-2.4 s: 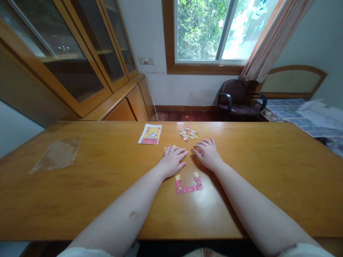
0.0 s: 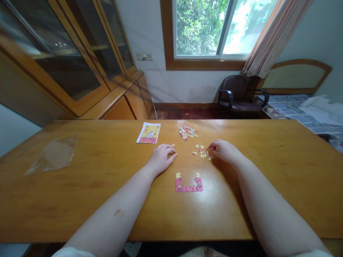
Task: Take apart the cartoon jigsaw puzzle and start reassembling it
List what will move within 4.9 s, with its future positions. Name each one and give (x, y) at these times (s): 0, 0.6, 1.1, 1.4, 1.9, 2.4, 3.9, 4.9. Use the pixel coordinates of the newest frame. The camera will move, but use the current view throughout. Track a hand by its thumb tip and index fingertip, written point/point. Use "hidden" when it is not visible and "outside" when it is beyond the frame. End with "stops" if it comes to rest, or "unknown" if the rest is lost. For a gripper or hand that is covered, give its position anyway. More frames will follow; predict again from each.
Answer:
left hand: (175, 155)/(176, 155) (180, 146)/(184, 145) (183, 152)/(187, 152) (187, 155)/(189, 155) (191, 158)/(194, 152) (191, 156)/(191, 153) (193, 164)/(194, 154) (180, 148)/(183, 147)
right hand: (212, 150)/(209, 150) (209, 150)/(208, 150) (208, 151)/(208, 151) (208, 153)/(208, 154) (197, 155)/(198, 154) (196, 155)/(196, 151) (197, 156)/(197, 156) (210, 149)/(208, 151)

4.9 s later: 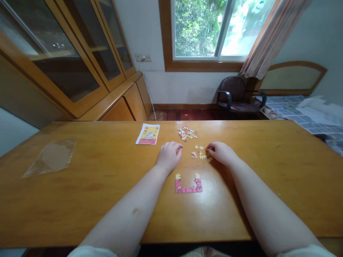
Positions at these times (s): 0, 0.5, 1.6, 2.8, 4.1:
left hand: (180, 149)/(182, 148) (160, 147)/(163, 146) (163, 150)/(165, 149) (173, 148)/(173, 149) (187, 163)/(189, 156)
right hand: (209, 150)/(207, 151) (209, 145)/(207, 145) (208, 147)/(207, 149) (199, 148)/(197, 148) (196, 156)/(193, 156)

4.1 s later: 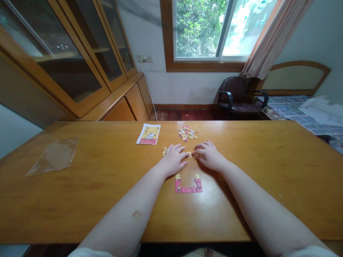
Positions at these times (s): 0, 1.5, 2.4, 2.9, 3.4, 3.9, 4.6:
left hand: (187, 162)/(190, 156) (188, 165)/(191, 158) (188, 166)/(191, 158) (188, 166)/(192, 158) (189, 166)/(192, 158) (189, 165)/(192, 162) (159, 143)/(162, 142)
right hand: (196, 156)/(193, 156) (195, 163)/(195, 162) (195, 164)/(195, 162) (195, 163)/(194, 162) (195, 162)/(194, 162) (210, 147)/(209, 150) (211, 143)/(210, 146)

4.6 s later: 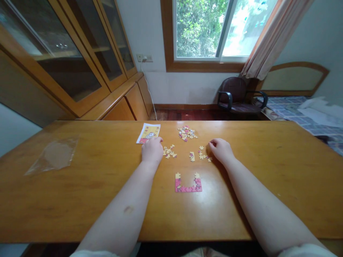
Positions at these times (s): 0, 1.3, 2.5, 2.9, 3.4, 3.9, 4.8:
yellow puzzle piece: hidden hidden (169, 148) (190, 156) (192, 158) (192, 162) (192, 162)
left hand: (159, 143)/(162, 141) (164, 151)/(164, 149) (169, 147)/(170, 146) (189, 158)/(188, 156) (190, 158)/(191, 156) (188, 162)/(190, 164) (190, 166)/(190, 167)
right hand: (210, 143)/(210, 146) (208, 144)/(208, 146) (205, 145)/(204, 147) (193, 161)/(193, 156) (195, 161)/(194, 159) (195, 164)/(196, 163) (197, 163)/(197, 166)

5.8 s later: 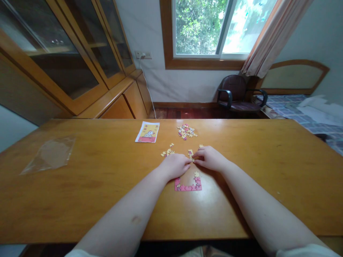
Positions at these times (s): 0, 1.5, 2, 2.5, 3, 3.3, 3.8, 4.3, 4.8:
yellow and pink puzzle piece: hidden (204, 155) (204, 155) (204, 155) (204, 154) (205, 154) (205, 157) (198, 163) (194, 170)
left hand: (190, 165)/(191, 166) (164, 154)/(166, 153) (164, 156)/(164, 155) (164, 150)/(164, 151) (196, 182)/(198, 181) (197, 183)/(193, 183) (203, 195)/(199, 180) stops
right hand: (196, 162)/(193, 159) (212, 149)/(211, 149) (209, 152)/(209, 153) (205, 155)/(208, 156) (208, 158)/(205, 155) (208, 156)/(205, 154) (209, 160)/(207, 159) (202, 164)/(200, 162) (198, 170)/(195, 169)

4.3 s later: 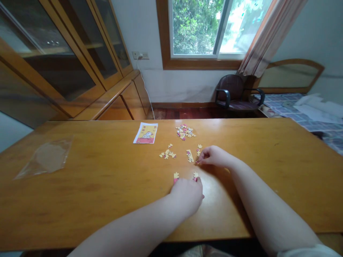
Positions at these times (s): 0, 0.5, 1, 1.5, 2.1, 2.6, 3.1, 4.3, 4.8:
yellow and pink puzzle piece: (197, 163) (194, 170) stops
left hand: (202, 197)/(198, 179) (202, 196)/(198, 179) (202, 196)/(198, 179) (202, 196)/(198, 180) (202, 196)/(198, 180) (201, 187)/(196, 184) (200, 188)/(197, 172) (183, 188)/(179, 178) (185, 159)/(178, 161)
right hand: (201, 164)/(199, 163) (197, 170)/(194, 170) (198, 170)/(194, 171) (196, 168)/(195, 169) (192, 163)/(190, 157) (201, 146)/(201, 147) (209, 143)/(210, 146) (207, 149)/(208, 152) (204, 147)/(202, 147)

